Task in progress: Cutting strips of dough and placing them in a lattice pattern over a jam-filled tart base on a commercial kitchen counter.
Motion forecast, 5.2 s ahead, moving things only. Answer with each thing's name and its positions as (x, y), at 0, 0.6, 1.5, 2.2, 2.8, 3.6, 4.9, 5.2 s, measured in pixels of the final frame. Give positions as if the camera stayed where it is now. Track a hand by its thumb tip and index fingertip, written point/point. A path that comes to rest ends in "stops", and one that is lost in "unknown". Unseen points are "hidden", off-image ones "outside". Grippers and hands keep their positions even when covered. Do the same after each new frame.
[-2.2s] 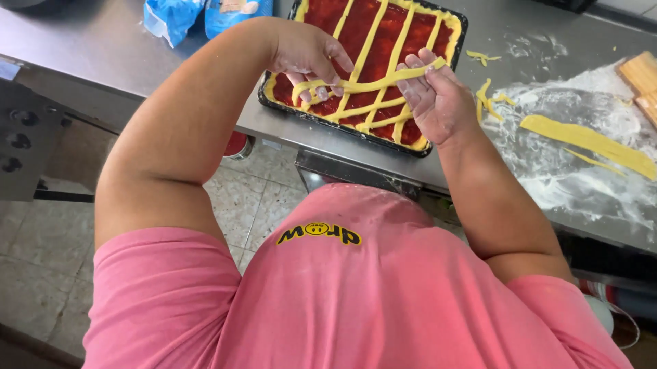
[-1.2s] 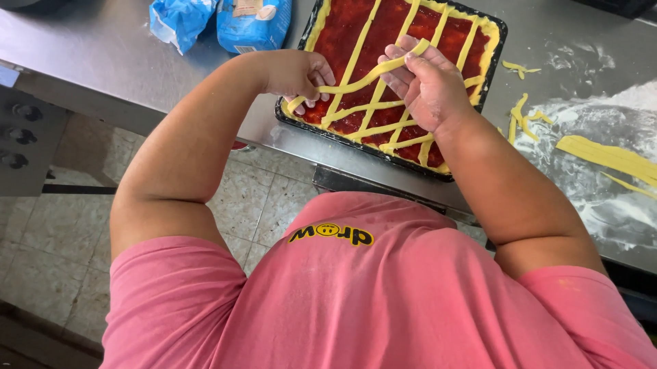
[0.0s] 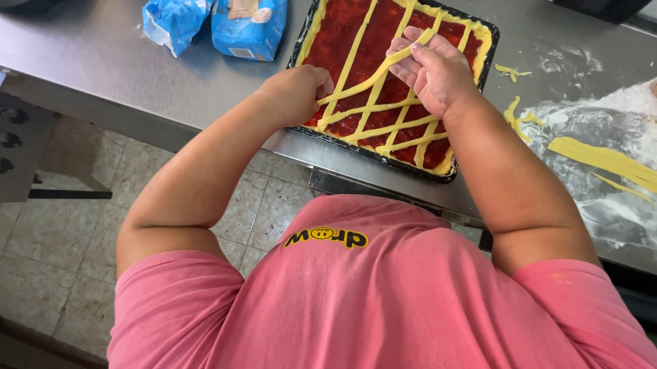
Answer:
yellow dough strip: (368, 83) (378, 81) (379, 84) (379, 84) (382, 83) (389, 82) (450, 65) (451, 60)
left hand: (311, 104)/(323, 99) (337, 121)/(339, 118) (335, 126)/(335, 127) (330, 123)/(328, 123) (329, 124)/(328, 123) (330, 125)/(329, 124) (442, 79)/(455, 58) (442, 72)/(441, 61)
right hand: (415, 46)/(407, 32) (420, 49)/(415, 42) (433, 63)/(439, 55) (443, 63)/(447, 63) (468, 59)/(466, 57) (531, 101)/(533, 114) (493, 51)/(500, 32) (484, 36)/(482, 21)

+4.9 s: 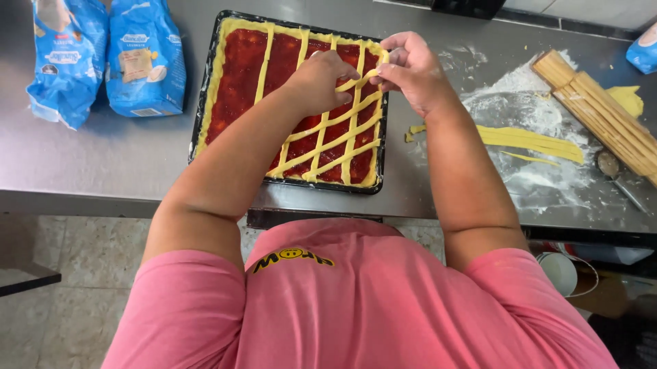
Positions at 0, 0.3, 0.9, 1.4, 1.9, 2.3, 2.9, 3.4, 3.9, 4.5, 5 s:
yellow dough strip: (349, 85) (351, 79) (361, 72) (365, 75) (366, 76) (366, 74) (354, 79) (361, 76) (298, 108) stops
left hand: (349, 97)/(356, 75) (350, 90)/(346, 81) (359, 87)/(354, 87) (355, 81)/(355, 72) (345, 76)/(351, 82) (353, 74)/(355, 77) (341, 64)/(348, 72) (350, 76)/(352, 77) (296, 176)/(299, 173) (308, 239)/(306, 240) (473, 205)/(473, 190)
right hand: (379, 67)/(382, 49) (371, 54)/(367, 40) (376, 52)/(375, 47) (381, 60)/(383, 54) (381, 60)/(382, 53) (382, 59)/(382, 55) (377, 56)/(381, 58) (381, 60)/(383, 57) (437, 70)/(434, 73) (627, 177)/(602, 185) (599, 164)/(599, 164)

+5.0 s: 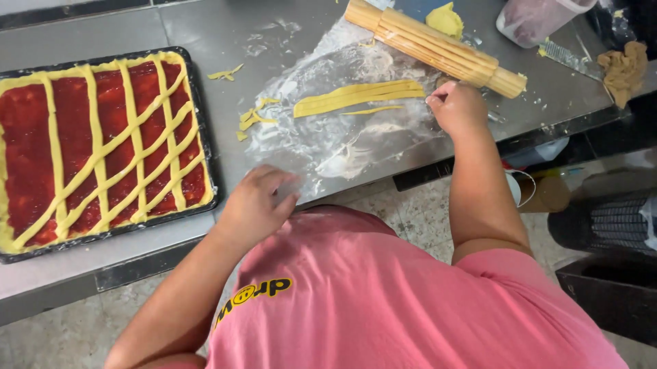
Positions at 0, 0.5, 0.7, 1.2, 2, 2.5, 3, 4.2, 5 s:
yellow dough strip: hidden (361, 104) (360, 105) (361, 104) (362, 104) (358, 107) (362, 106) (77, 197) (48, 179)
left hand: (296, 194)/(294, 179) (301, 119)/(291, 117) (306, 118)/(284, 115) (303, 125)/(297, 120) (317, 127)/(313, 125) (329, 121)/(316, 115) (337, 108)/(332, 103) outside outside
right hand: (432, 101)/(435, 100) (423, 99)/(428, 97) (422, 101)/(428, 97) (420, 106)/(423, 97) (412, 107)/(411, 103) (395, 98)/(409, 100) (393, 114)/(396, 107) (88, 155)/(86, 147) (56, 141)/(50, 137)

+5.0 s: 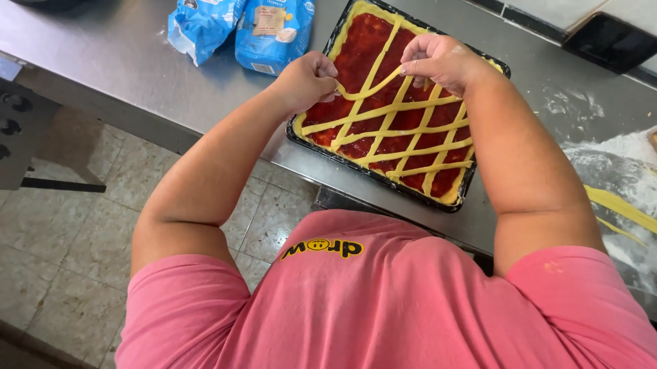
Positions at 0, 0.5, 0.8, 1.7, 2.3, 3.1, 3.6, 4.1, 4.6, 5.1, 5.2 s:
yellow dough strip: (370, 91) (372, 88) (365, 88) (368, 87) (373, 86) (376, 85) (387, 89) stops
left hand: (338, 79)/(332, 76) (328, 89)/(328, 83) (313, 97)/(318, 94) (305, 105)/(301, 99) (303, 102)/(299, 100) (305, 98)/(295, 91) (268, 93)/(271, 93) (444, 179)/(449, 184) (521, 183)/(512, 183) (548, 179)/(536, 173) (554, 178)/(540, 170)
right hand: (403, 69)/(404, 64) (413, 69)/(415, 64) (419, 72)/(418, 68) (432, 70)/(429, 62) (446, 66)/(445, 60) (480, 85)/(484, 87) (569, 161)/(568, 160) (612, 242)/(615, 243) (653, 292)/(656, 294) outside outside

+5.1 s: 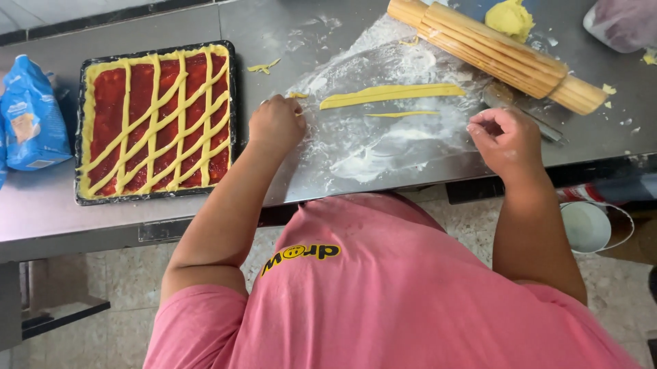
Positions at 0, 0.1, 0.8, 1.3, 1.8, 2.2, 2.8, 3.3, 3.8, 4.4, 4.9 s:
yellow dough strip: (392, 96) (392, 96) (387, 96) (386, 96) (390, 96) (387, 97) (324, 123) (168, 123) (123, 99) (123, 101) (134, 108)
left hand: (298, 117)/(295, 116) (306, 112)/(301, 110) (322, 108)/(320, 109) (328, 103)/(319, 97) (340, 107)/(332, 95) (346, 101)/(336, 83) (249, 109)/(235, 95) (71, 126)/(54, 115) (51, 107)/(46, 100) (57, 114)/(46, 107) (72, 132)/(66, 125)
right hand: (474, 127)/(475, 124) (471, 119)/(470, 114) (447, 96)/(458, 97) (437, 99)/(447, 90) (443, 104)/(443, 98) (435, 102)/(434, 92) (365, 96)/(370, 83) (188, 82)/(188, 71) (126, 61)/(123, 52) (125, 64)/(121, 54) (144, 64)/(140, 57)

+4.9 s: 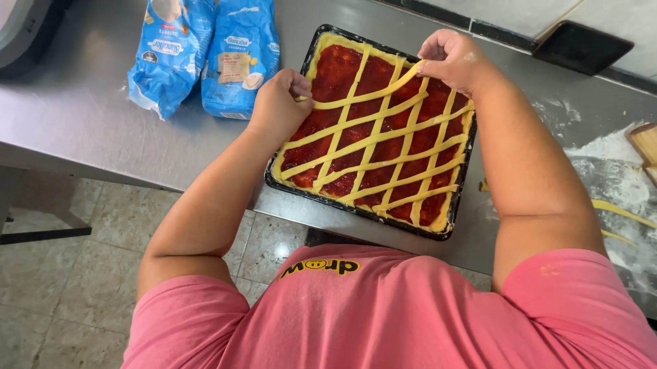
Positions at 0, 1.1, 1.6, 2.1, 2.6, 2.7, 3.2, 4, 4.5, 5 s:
left hand: (310, 100)/(306, 90) (298, 107)/(294, 109) (296, 106)/(291, 112) (294, 107)/(291, 105) (292, 108)/(291, 103) (290, 102)/(291, 104) (288, 112)/(288, 117) (455, 216)/(454, 213) (499, 214)/(498, 199) (526, 225)/(535, 217)
right hand: (420, 68)/(422, 58) (424, 68)/(426, 60) (427, 62)/(429, 56) (427, 67)/(429, 64) (441, 43)/(445, 42) (457, 42)/(458, 39) (585, 214)/(580, 205) (530, 231)/(540, 218) outside outside

